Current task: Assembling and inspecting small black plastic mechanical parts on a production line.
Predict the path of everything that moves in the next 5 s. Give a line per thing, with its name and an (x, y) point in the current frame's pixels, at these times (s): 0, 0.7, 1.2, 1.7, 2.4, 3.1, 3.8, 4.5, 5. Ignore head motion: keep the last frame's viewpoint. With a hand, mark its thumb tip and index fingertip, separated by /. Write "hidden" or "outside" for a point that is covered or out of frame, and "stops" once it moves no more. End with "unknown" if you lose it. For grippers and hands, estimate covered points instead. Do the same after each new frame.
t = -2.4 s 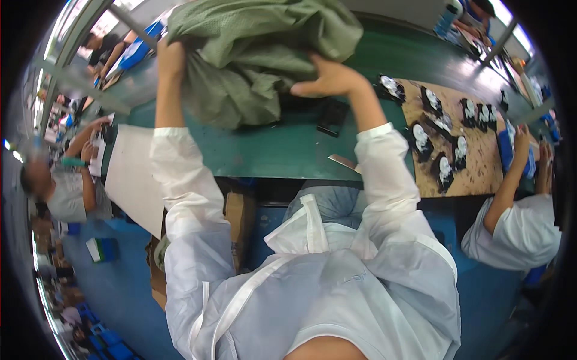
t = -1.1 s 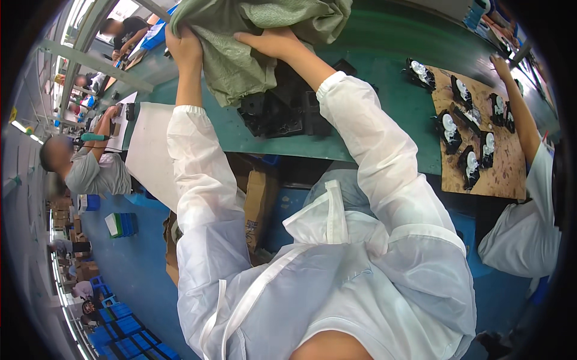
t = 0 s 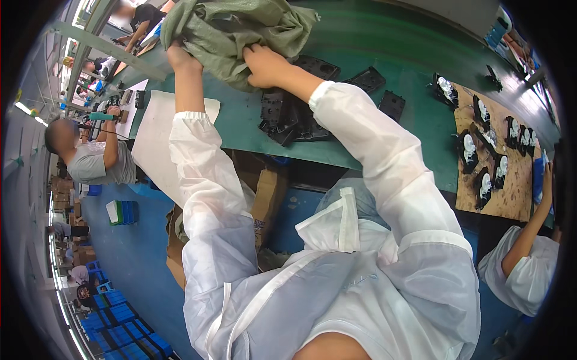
green woven sack: (239, 36) (219, 39) (196, 47) (114, 168) (200, 218) stops
black plastic cover: hidden hidden hidden (240, 91) (244, 88) outside (477, 111) (435, 88) (413, 57)
black housing with white gears: (493, 77) (493, 77) (493, 77) (493, 77) (493, 77) (493, 77) (493, 77) (387, 37) (400, 51)
left hand: (180, 35)/(186, 24) (162, 66)/(167, 51) (139, 60)/(143, 40) (78, 223)/(67, 221) (207, 168)/(204, 172) (314, 32)/(310, 35) (379, 20)/(377, 18) (335, 36)/(341, 39) (343, 36)/(349, 49)
right hand: (250, 81)/(246, 65) (257, 67)/(254, 44) (248, 71)/(246, 55) (253, 94)/(253, 82) (252, 83)/(247, 70) outside (499, 112)/(474, 83) (440, 100)/(433, 82) (432, 77)/(422, 50)

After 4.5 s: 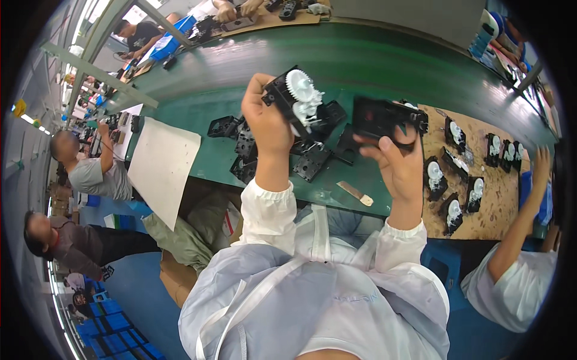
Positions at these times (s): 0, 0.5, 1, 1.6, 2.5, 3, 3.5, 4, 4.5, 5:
black plastic cover: (386, 121) (353, 99) (340, 104) (336, 109) (131, 125) (287, 45) (301, 52) (296, 55) (286, 59) (286, 59)
black housing with white gears: (296, 99) (313, 109) (317, 109) (318, 116) (228, 111) (289, 54) (300, 57) (295, 58) (286, 62) (286, 62)
black plastic cover: (328, 117) (328, 117) (328, 117) (328, 117) (328, 117) (328, 117) (328, 117) (328, 117) (330, 118) (373, 110)
left hand: (276, 87)/(281, 89) (283, 86)/(288, 99) (287, 84)/(294, 97) (295, 91)/(300, 105) (315, 112)/(300, 86) (287, 54)/(272, 44) (301, 51)/(296, 54) (301, 70)/(296, 48) (328, 105)/(338, 101) (356, 95)/(376, 96)
right hand: (389, 135)/(386, 114) (369, 117)/(364, 87) (353, 124)/(345, 93) (357, 124)/(349, 92) (301, 155)/(299, 112) (215, 344)/(220, 246) (246, 212)/(248, 166) (255, 192)/(267, 148) (256, 231)/(288, 175) (382, 110)/(373, 104)

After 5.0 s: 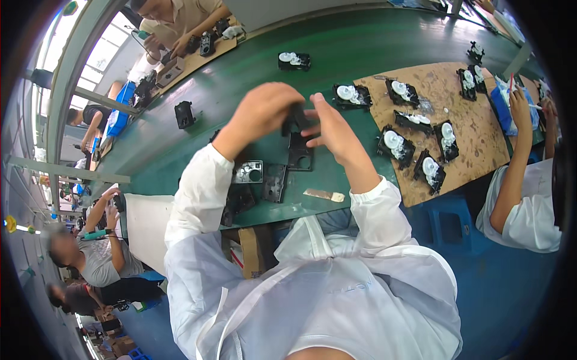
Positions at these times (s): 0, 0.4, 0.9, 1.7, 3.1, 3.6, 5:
black plastic cover: (294, 119) (307, 111) (367, 102) (344, 138) (289, 130) (294, 116) (148, 148)
black housing with white gears: (293, 61) (293, 61) (276, 62) (288, 149) (270, 141) (290, 125) (150, 148)
black housing with white gears: hidden hidden hidden (356, 51) (356, 51) (356, 51) (303, 52)
left hand: (284, 106)/(300, 98) (258, 71)/(261, 62) (252, 69)/(253, 66) (236, 82)/(249, 83) (267, 94)/(278, 93) (295, 137)/(283, 112) (293, 58)/(292, 57)
right hand: (313, 108)/(306, 104) (332, 98)/(308, 96) (370, 103)/(350, 85) (356, 130)/(349, 80) (307, 137)/(301, 81) (310, 100)/(306, 78) (323, 124)/(324, 100)

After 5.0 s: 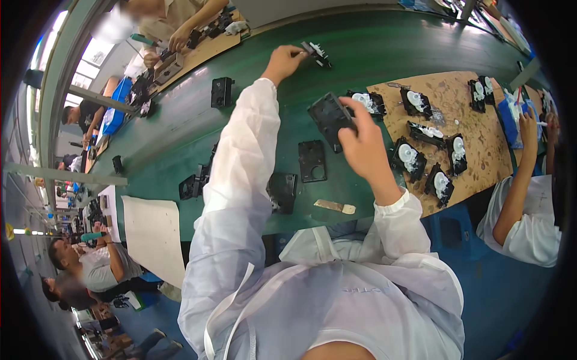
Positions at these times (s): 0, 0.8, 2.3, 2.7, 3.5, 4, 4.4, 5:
black plastic cover: (332, 121) (333, 120) (308, 128) (305, 130) (281, 67) (209, 113) stops
black housing with white gears: (316, 54) (255, 142) (282, 142) (286, 142) (282, 72) (210, 114) stops
black plastic cover: (312, 161) (312, 161) (312, 161) (312, 161) (321, 152) (380, 101) (464, 124) (465, 141)
black housing with white gears: hidden hidden hidden (433, 62) (433, 62) (433, 62) (433, 62) (370, 37)
left hand: (303, 59)/(302, 58) (221, 109)/(232, 110) (256, 123)/(262, 132) (262, 122)/(268, 130) (323, 153)/(304, 139) (364, 104)/(351, 82) (392, 52)/(389, 52) (370, 44)/(367, 44)
right hand: (338, 134)/(340, 108) (342, 130)/(313, 114) (304, 156)/(298, 119) (302, 160)/(296, 120) (287, 76)/(292, 58) (369, 125)/(397, 92) (467, 135)/(444, 102) (482, 159)/(462, 125)

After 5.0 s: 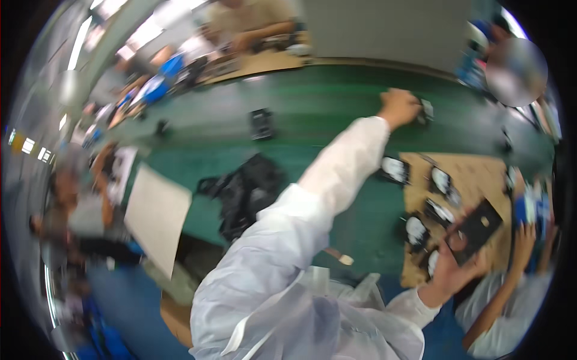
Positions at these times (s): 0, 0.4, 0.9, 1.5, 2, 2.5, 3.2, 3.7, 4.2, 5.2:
black plastic cover: (472, 231) (407, 192) (315, 207) (307, 212) (313, 216) (318, 207) (326, 212) (354, 218) (323, 154) (251, 145)
black housing with white gears: (424, 110) (297, 179) (170, 305) (258, 243) (275, 238) (291, 228) (308, 228) (338, 236) (316, 159) (253, 147)
black plastic cover: hidden hidden hidden (295, 229) (295, 229) (295, 229) (295, 229) (295, 229) (295, 229) (427, 234)
left hand: (421, 111)/(418, 109) (340, 79)/(344, 87) (279, 145)/(287, 152) (267, 150)/(279, 160) (278, 148)/(288, 159) (284, 151)/(292, 161) (301, 151)/(305, 156) (343, 205)/(335, 169) (327, 153)/(319, 131) (382, 156)/(383, 150)
right hand: (481, 251)/(475, 215) (421, 204)/(418, 170) (335, 195)/(334, 155) (325, 198)/(318, 156) (332, 195)/(325, 155) (324, 194)/(325, 156) (325, 196)/(336, 155) (383, 174)/(378, 151) (351, 162)/(360, 139) (427, 256)/(444, 203)

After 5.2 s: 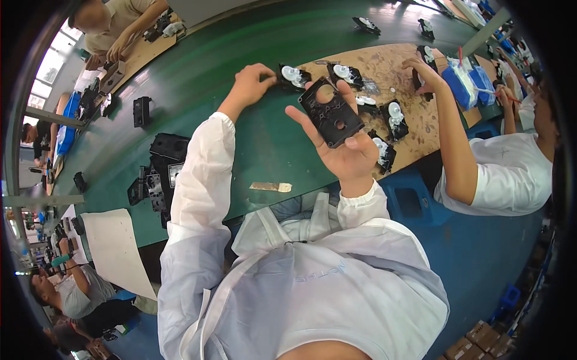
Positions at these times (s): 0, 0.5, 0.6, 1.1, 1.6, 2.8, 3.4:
black plastic cover: (331, 112) (313, 119) (302, 120) (269, 118) (268, 118) (217, 128) (158, 109)
black housing with white gears: (293, 77) (228, 86) (224, 95) (239, 122) (245, 124) (200, 137) (148, 119)
left hand: (274, 82)/(273, 76) (207, 60)/(214, 61) (196, 66)/(208, 66) (215, 80)/(225, 88) (224, 83)/(232, 91) (228, 146)/(205, 119) (158, 123)/(148, 108)
right hand: (355, 141)/(345, 84) (311, 139)/(309, 88) (293, 138)/(294, 95) (289, 100)/(271, 118) (284, 98)/(272, 121) (227, 98)/(218, 98) (167, 102)/(170, 95)

